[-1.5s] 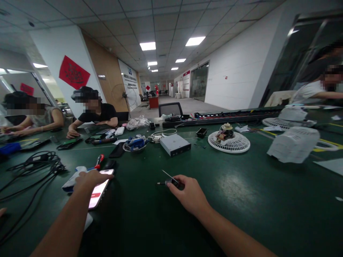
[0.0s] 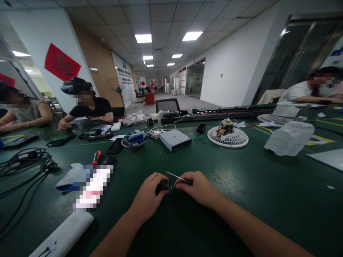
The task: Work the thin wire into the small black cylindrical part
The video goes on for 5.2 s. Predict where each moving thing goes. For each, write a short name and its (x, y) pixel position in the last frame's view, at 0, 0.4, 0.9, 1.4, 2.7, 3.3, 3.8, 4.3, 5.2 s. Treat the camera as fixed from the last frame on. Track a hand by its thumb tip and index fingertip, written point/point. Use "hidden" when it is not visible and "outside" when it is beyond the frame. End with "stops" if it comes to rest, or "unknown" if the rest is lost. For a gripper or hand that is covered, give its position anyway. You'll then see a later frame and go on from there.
thin screwdriver with red and black handle: (181, 179) (183, 178) (182, 177) (181, 176) (183, 183) (182, 172) (182, 174) (184, 175) (179, 177)
small black cylindrical part: (165, 185) (170, 190) (167, 185) (157, 181) (160, 184) (156, 180) (161, 185) (166, 192) (154, 180)
small round metal cap: (175, 186) (176, 189) (175, 184) (163, 178) (168, 184) (170, 187) (171, 186) (167, 183) (160, 179)
left hand: (166, 191)/(169, 182) (173, 197)/(177, 187) (170, 191)/(172, 182) (161, 184)/(159, 176) (162, 189)/(165, 182) (159, 183)/(160, 174) (163, 190)/(166, 179) (168, 197)/(173, 188) (158, 184)/(159, 175)
right hand: (177, 187)/(175, 187) (178, 188)/(178, 187) (178, 180)/(176, 179) (181, 178)/(175, 175) (180, 183)/(175, 186) (178, 178)/(181, 182) (174, 187)/(182, 184) (175, 188)/(184, 184) (181, 179)/(174, 178)

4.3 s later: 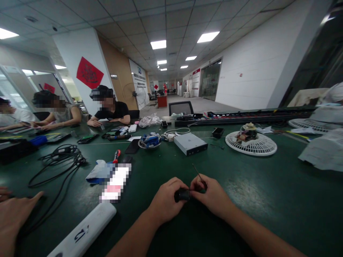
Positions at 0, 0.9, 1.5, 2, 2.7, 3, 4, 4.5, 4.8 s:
thin screwdriver with red and black handle: (202, 180) (196, 182) (198, 187) (199, 188) (200, 189) (203, 193) (200, 193) (196, 179) (202, 178)
small black cylindrical part: (183, 195) (171, 182) (176, 189) (176, 189) (179, 189) (181, 189) (178, 187) (174, 182) (177, 190)
small round metal cap: (183, 186) (176, 181) (182, 189) (182, 188) (185, 188) (187, 189) (189, 188) stops
left hand: (184, 200)/(190, 192) (174, 186)/(175, 178) (178, 192)/(181, 185) (178, 193)/(183, 184) (180, 193)/(186, 181) (181, 193)/(186, 182) (175, 189)/(185, 182) (176, 184)/(177, 176) (180, 194)/(182, 182)
right hand: (192, 192)/(202, 190) (198, 183)/(191, 182) (198, 188)/(192, 188) (197, 189)/(192, 191) (199, 189)/(197, 199) (203, 192)/(202, 203) (198, 189)/(202, 202) (191, 190)/(192, 189) (192, 191)/(197, 189)

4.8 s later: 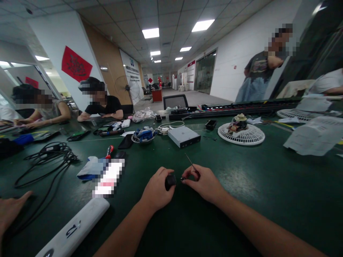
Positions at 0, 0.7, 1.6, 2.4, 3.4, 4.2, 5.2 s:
thin screwdriver with red and black handle: (194, 168) (192, 172) (194, 172) (189, 177) (197, 168) (193, 174) (192, 171)
small black cylindrical part: (170, 181) (177, 190) (182, 188) (168, 177) (175, 181) (177, 187) (165, 174)
small round metal cap: (182, 179) hidden hidden (174, 177) (181, 180) (183, 186) (171, 173)
left hand: (173, 185)/(175, 173) (179, 194)/(185, 186) (185, 195)/(190, 182) (172, 182)/(173, 172) (180, 189)/(180, 175) (183, 195)/(183, 183) (172, 179)/(169, 169)
right hand: (185, 181)/(189, 180) (183, 189)/(190, 186) (185, 186)/(194, 184) (189, 177)/(182, 178) (183, 181)/(193, 180) (184, 186)/(196, 184) (193, 172)/(191, 173)

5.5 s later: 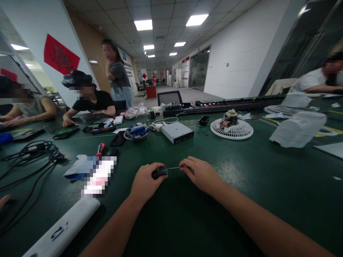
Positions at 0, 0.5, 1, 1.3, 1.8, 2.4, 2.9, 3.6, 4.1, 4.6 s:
thin screwdriver with red and black handle: (183, 168) (185, 166) (188, 160) (190, 163) (187, 167) (186, 168) (182, 167) (183, 170) stops
small black cylindrical part: (160, 172) (159, 171) (158, 170) (166, 174) (170, 181) (170, 183) (156, 167) (161, 173) stops
small round metal cap: (166, 171) (164, 169) (171, 170) (175, 170) (175, 180) (176, 181) (161, 165) (166, 173) stops
left hand: (165, 177)/(164, 167) (163, 174)/(162, 165) (160, 173)/(162, 164) (167, 179)/(171, 168) (170, 184)/(177, 176) (172, 185)/(178, 176) (159, 171)/(160, 161) (162, 177)/(167, 168) (163, 177)/(167, 166) (163, 177)/(168, 165)
right hand: (182, 169)/(180, 170) (183, 168)/(187, 171) (184, 169)/(189, 170) (178, 171)/(190, 171) (176, 180)/(190, 175) (175, 181)/(184, 178) (182, 168)/(180, 168) (182, 169)/(179, 172) stops

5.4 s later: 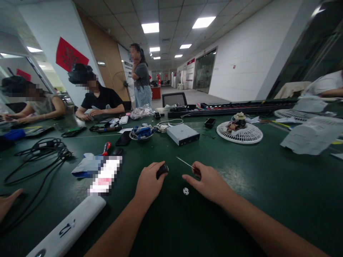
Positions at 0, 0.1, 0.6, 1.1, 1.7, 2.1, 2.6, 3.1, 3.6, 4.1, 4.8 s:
small black cylindrical part: (162, 170) (162, 171) (174, 179) (176, 183) (176, 184) (165, 173) (169, 177) (167, 173) (171, 178) (174, 184) (175, 185)
small round metal cap: (186, 191) (186, 191) (183, 176) (182, 181) (183, 183) (170, 171) (175, 176) (183, 182) (181, 177) (181, 184) (182, 184)
left hand: (165, 174)/(166, 163) (164, 173)/(165, 162) (175, 184)/(178, 171) (180, 191)/(183, 179) (179, 190)/(181, 180) (169, 177)/(168, 168) (171, 181)/(173, 172) (168, 177)/(169, 169) (173, 184)/(175, 175) (176, 189)/(180, 180) (177, 191)/(181, 182)
right hand: (184, 177)/(191, 177) (184, 187)/(191, 183) (187, 177)/(201, 181) (185, 180)/(199, 181) (185, 178)/(192, 183) (189, 171)/(187, 172) (190, 172)/(188, 173) (189, 168)/(192, 175) (184, 179)/(186, 180) (184, 182)/(197, 180) (183, 182)/(195, 183)

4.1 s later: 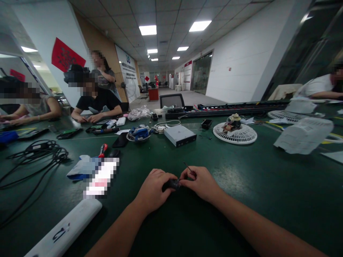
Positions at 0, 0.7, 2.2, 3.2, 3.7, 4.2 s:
small black cylindrical part: (171, 184) (172, 185) (164, 175) stops
small round metal cap: (178, 183) (180, 184) (170, 175) (170, 176) (170, 175) (173, 177)
left hand: (174, 189)/(178, 180) (174, 191)/(178, 182) (166, 179)/(168, 169) (166, 180)/(170, 170) stops
right hand: (181, 181)/(194, 180) (181, 182)/(192, 183) (186, 174)/(185, 175) (186, 176)/(187, 179) stops

